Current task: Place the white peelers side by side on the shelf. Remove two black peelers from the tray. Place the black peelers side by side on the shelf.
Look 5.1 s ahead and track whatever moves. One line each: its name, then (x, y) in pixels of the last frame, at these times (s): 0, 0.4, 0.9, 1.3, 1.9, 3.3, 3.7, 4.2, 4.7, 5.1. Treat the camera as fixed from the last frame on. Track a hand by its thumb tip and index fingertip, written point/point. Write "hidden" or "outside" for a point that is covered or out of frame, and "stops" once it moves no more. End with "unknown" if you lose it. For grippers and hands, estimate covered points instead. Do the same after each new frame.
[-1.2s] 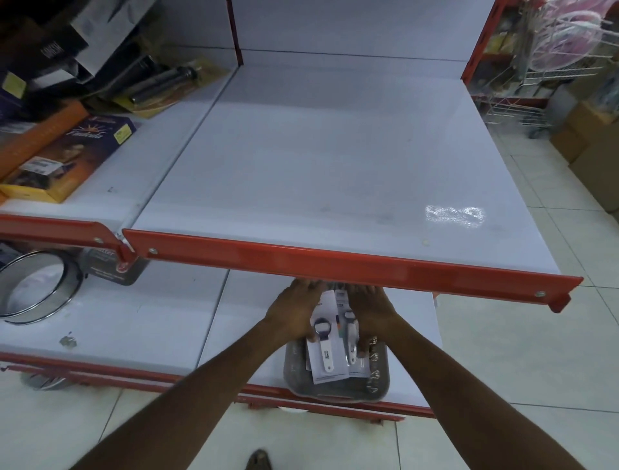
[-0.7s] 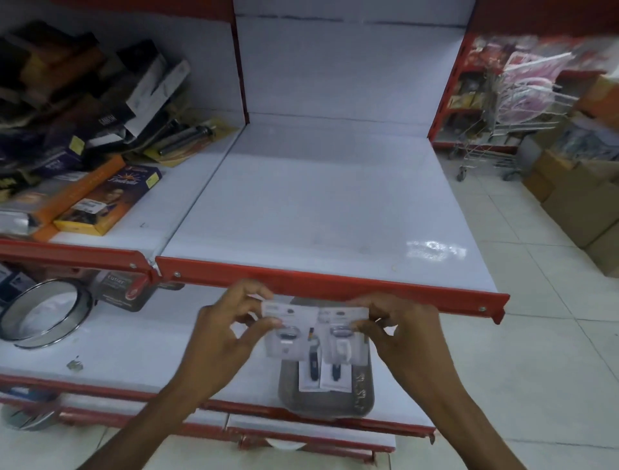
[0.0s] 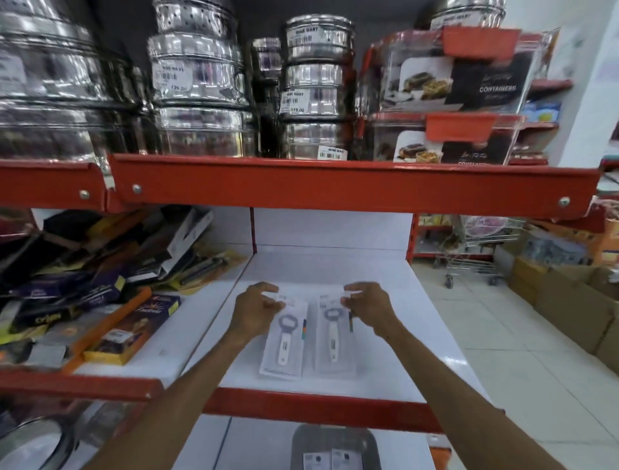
white peeler in packaging: (285, 337) (287, 346) (288, 358) stops
white peeler in packaging: (334, 334) (336, 346) (330, 358) (331, 360) (331, 367) stops
black peeler in packaging: (316, 462) (316, 462) (316, 462) (316, 462) (316, 462) (336, 450) (372, 357) (382, 358) (392, 363) (397, 373)
black peeler in packaging: (345, 460) (345, 460) (345, 460) (345, 460) (345, 460) (366, 457) (428, 361) (418, 359) (430, 368) (434, 376)
left hand: (287, 310)/(279, 299) (287, 369)/(298, 324) (288, 384)/(300, 335) (289, 385)/(301, 336) outside (324, 468)/(319, 444) (341, 319)/(325, 295) (360, 328)/(347, 312) (376, 370)/(369, 327) (381, 385)/(374, 337)
right hand: (342, 305)/(347, 296) (333, 361)/(330, 328) (332, 376)/(326, 337) (330, 383)/(327, 340) outside (371, 462)/(373, 454) (414, 307)/(408, 295) (403, 321)/(400, 312) (402, 347)/(396, 334) (404, 354)/(400, 345)

